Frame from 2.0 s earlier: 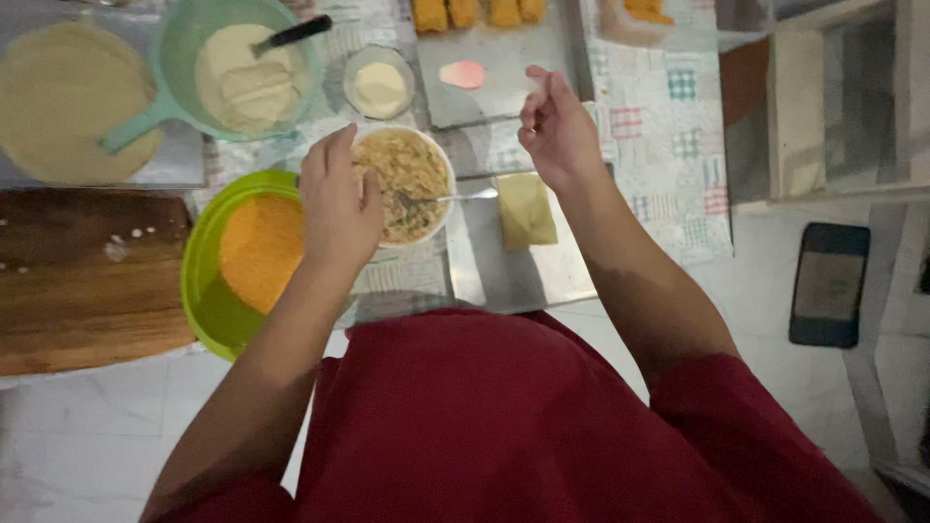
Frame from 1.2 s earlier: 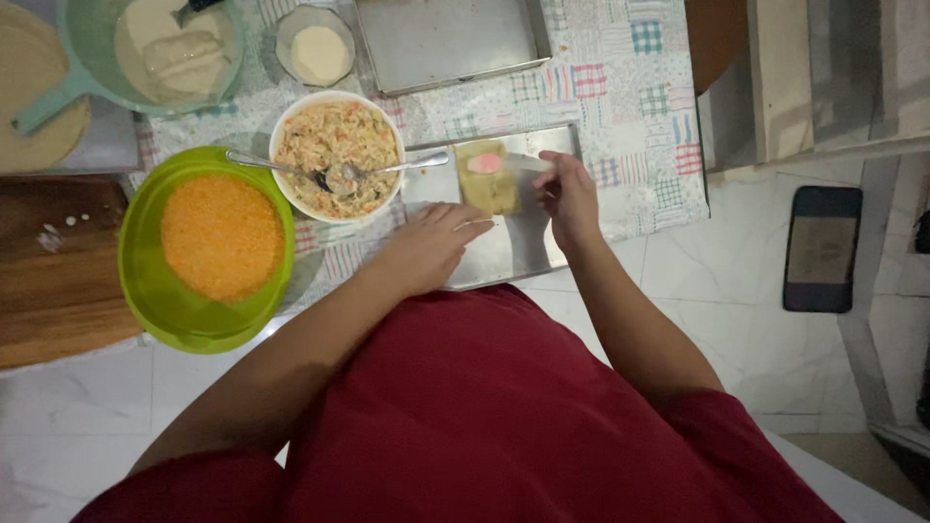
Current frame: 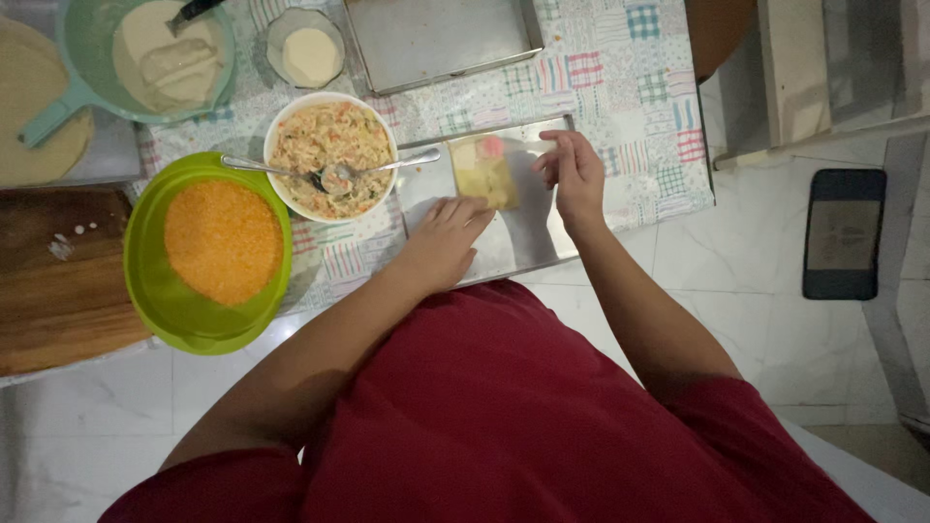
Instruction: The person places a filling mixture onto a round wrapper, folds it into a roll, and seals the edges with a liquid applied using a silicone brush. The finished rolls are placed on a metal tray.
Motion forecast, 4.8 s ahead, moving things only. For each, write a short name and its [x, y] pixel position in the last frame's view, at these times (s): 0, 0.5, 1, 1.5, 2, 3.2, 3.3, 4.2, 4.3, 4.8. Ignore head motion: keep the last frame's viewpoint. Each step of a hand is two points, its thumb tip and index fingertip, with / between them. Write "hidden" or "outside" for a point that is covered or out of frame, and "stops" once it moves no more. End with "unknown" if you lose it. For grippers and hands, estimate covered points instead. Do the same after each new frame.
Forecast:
silicone brush with pink head and clear handle: [513, 147] [535, 135] [535, 138] [549, 147] [559, 147] [535, 143] [533, 141] [517, 138] [517, 141] [530, 128]
filled yellow wrapper roll: [484, 174] [482, 170] [478, 171] [475, 175] [472, 170] [483, 165] [487, 168] [495, 162] [495, 163] [501, 158]
left hand: [470, 254]/[490, 211] [487, 242]/[503, 197] [501, 244]/[504, 197] [512, 247]/[512, 201] [511, 247]/[511, 200] [503, 243]/[507, 200] [499, 235]/[507, 198] [472, 214]/[489, 188] stops
right hand: [563, 139]/[542, 139] [570, 125]/[551, 132] [552, 140]/[542, 141] [567, 154]/[555, 151] [571, 160]/[558, 154] [555, 154]/[545, 146] [554, 158]/[542, 147] [542, 174]/[530, 158] [537, 176]/[525, 159] [552, 163]/[537, 147]

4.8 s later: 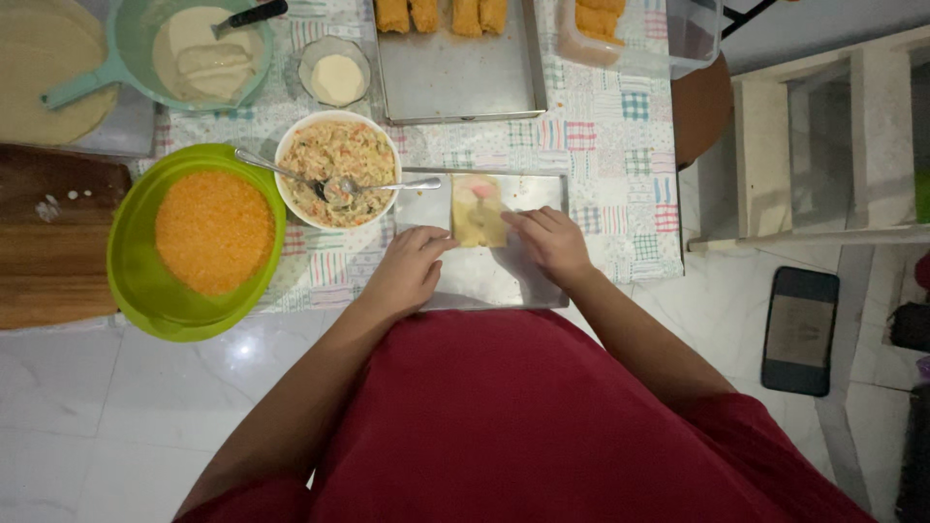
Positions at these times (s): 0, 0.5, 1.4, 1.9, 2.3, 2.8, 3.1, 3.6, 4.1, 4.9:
silicone brush with pink head and clear handle: [498, 202] [513, 203] [354, 104] stops
filled yellow wrapper roll: [478, 212] [478, 210] [463, 228] [449, 238] [452, 238] [455, 237] [459, 233] [458, 222] [462, 207] [459, 252]
left hand: [436, 267]/[454, 244] [437, 266]/[454, 243] [436, 275]/[449, 253] [437, 272]/[432, 246] [432, 278]/[448, 261] [434, 262]/[445, 242] [437, 240]/[447, 226] [435, 242]/[445, 222] [441, 224]/[442, 202] [439, 265]/[443, 247]
right hand: [519, 231]/[506, 215] [543, 217]/[533, 209] [470, 148]/[473, 131] [472, 287]/[459, 269] [478, 286]/[465, 268] [477, 267]/[470, 250] [480, 234]/[484, 221] [484, 253]/[475, 233] [483, 216]/[488, 199] [471, 267]/[473, 249]

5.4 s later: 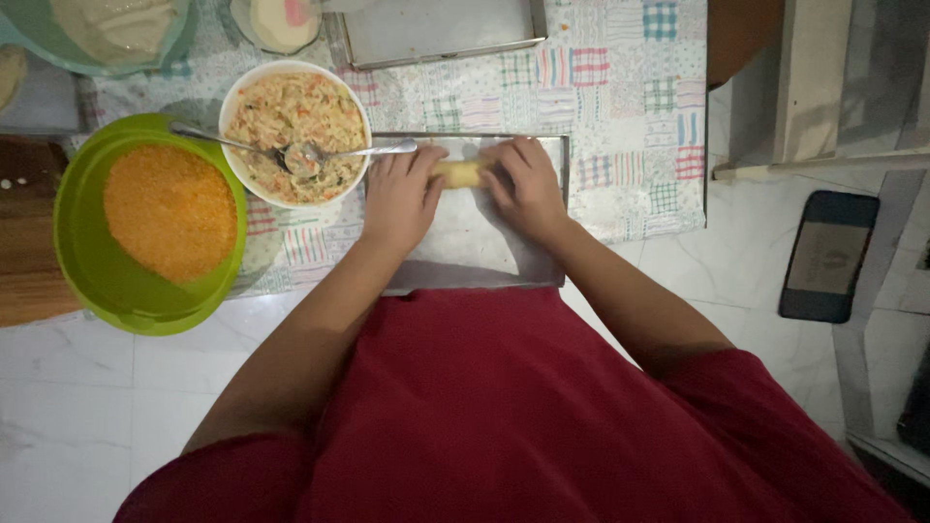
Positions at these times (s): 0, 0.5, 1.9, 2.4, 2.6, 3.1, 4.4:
filled yellow wrapper roll: [459, 173] [466, 169] [487, 169] [481, 166] [483, 169] [508, 149] [525, 156]
left hand: [442, 181]/[443, 156] [442, 189]/[451, 159] [462, 192]/[476, 203] [448, 204]/[481, 205] [461, 203]/[484, 203] [500, 153]/[506, 161] [568, 119]/[549, 111]
right hand: [486, 176]/[488, 156] [484, 189]/[481, 157] [530, 179]/[523, 183] [535, 198]/[532, 202] [538, 197]/[534, 203] [562, 169]/[554, 173] [565, 172]/[573, 164]

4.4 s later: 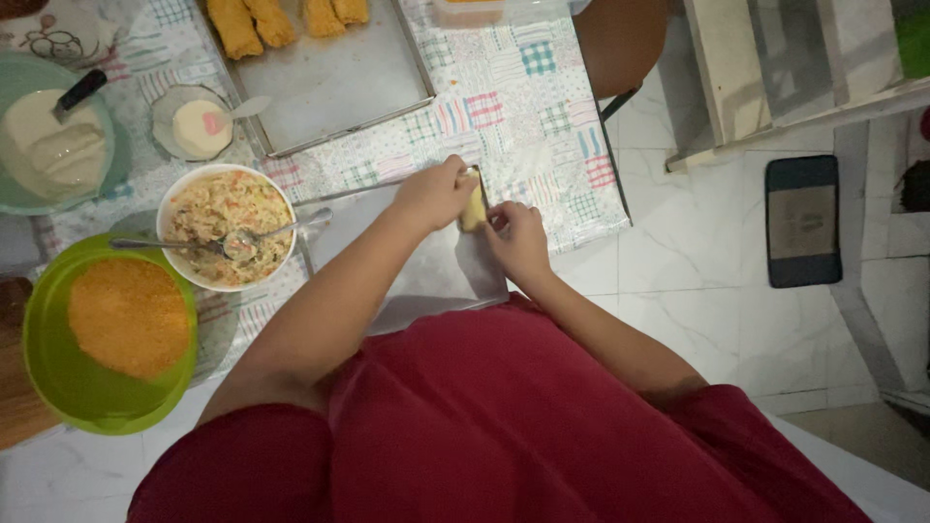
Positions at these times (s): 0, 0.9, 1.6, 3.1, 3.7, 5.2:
filled yellow wrapper roll: [472, 205] [424, 162] stops
left hand: [474, 181]/[459, 175] [234, 352]/[228, 350] outside outside outside outside
right hand: [485, 227]/[491, 219] [305, 254]/[293, 236] [211, 183]/[209, 177] outside outside outside

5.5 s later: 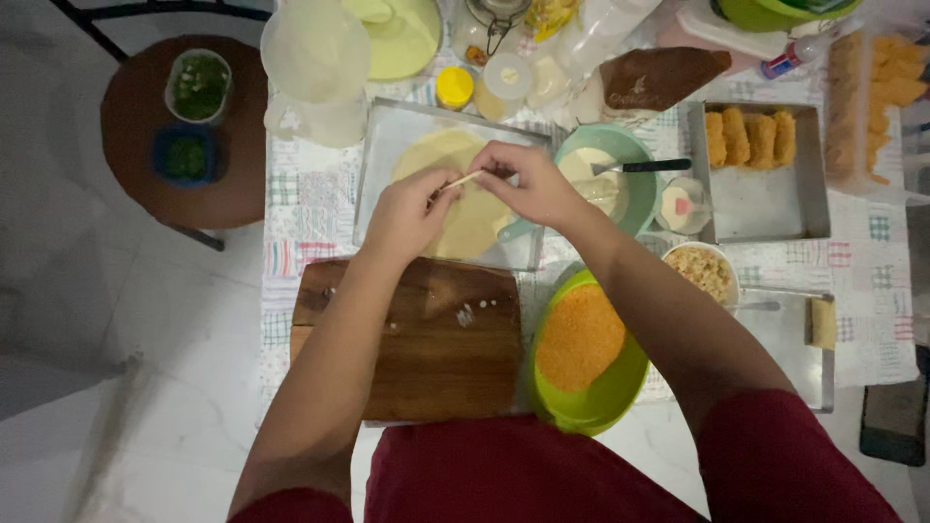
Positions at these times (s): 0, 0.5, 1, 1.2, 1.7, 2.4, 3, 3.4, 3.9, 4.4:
round yellow wrapper: [455, 196] [496, 226] [767, 389] [889, 470] outside outside outside outside outside [918, 395]
left hand: [457, 191]/[457, 181] [491, 190]/[495, 174] [729, 338]/[728, 313] [812, 416]/[809, 394] [873, 511]/[868, 503] [904, 431]/[902, 418] outside [840, 407]/[874, 393] [857, 403]/[877, 375] [843, 366]/[845, 346]
right hand: [479, 179]/[476, 173] [514, 192]/[508, 170] [699, 322]/[699, 311] [804, 389]/[792, 378] [905, 501]/[892, 493] outside/[925, 440] [924, 365]/[915, 362] [890, 410]/[888, 404] [890, 418]/[888, 398] [873, 372]/[885, 363]

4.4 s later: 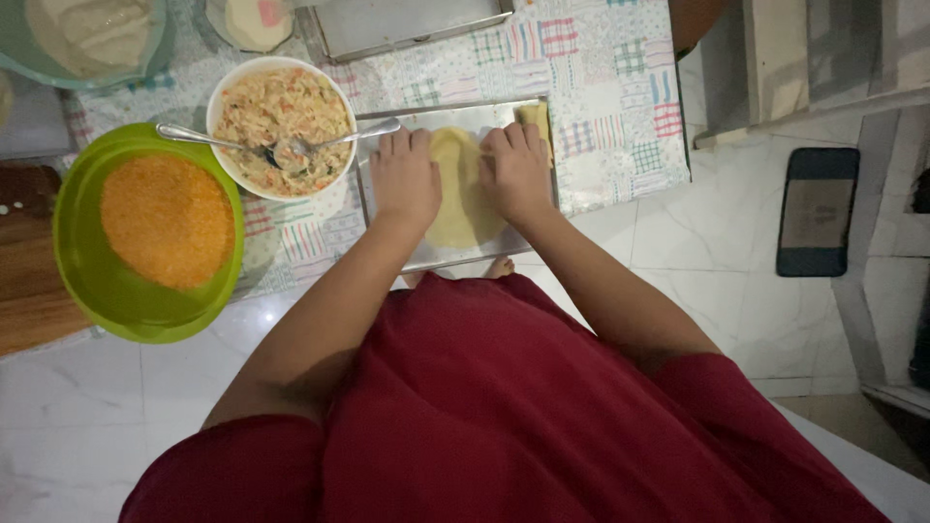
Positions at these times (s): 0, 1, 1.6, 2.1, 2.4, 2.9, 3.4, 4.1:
round yellow wrapper: [459, 187] [481, 215] [461, 189] [448, 183] [448, 182] [440, 190] [439, 202] [437, 203]
left hand: [434, 167]/[426, 137] [433, 224]/[434, 211] [425, 161]/[419, 147] [405, 195]/[385, 143] [408, 197]/[397, 167] [400, 202]/[368, 163] [399, 200]/[389, 189] [394, 219]/[378, 207]
right hand: [482, 163]/[486, 146] [527, 222]/[527, 214] [493, 141]/[493, 137] [484, 144]/[483, 128] [503, 212]/[514, 188] [490, 207]/[503, 188] [487, 202]/[495, 193] [490, 201]/[505, 183]

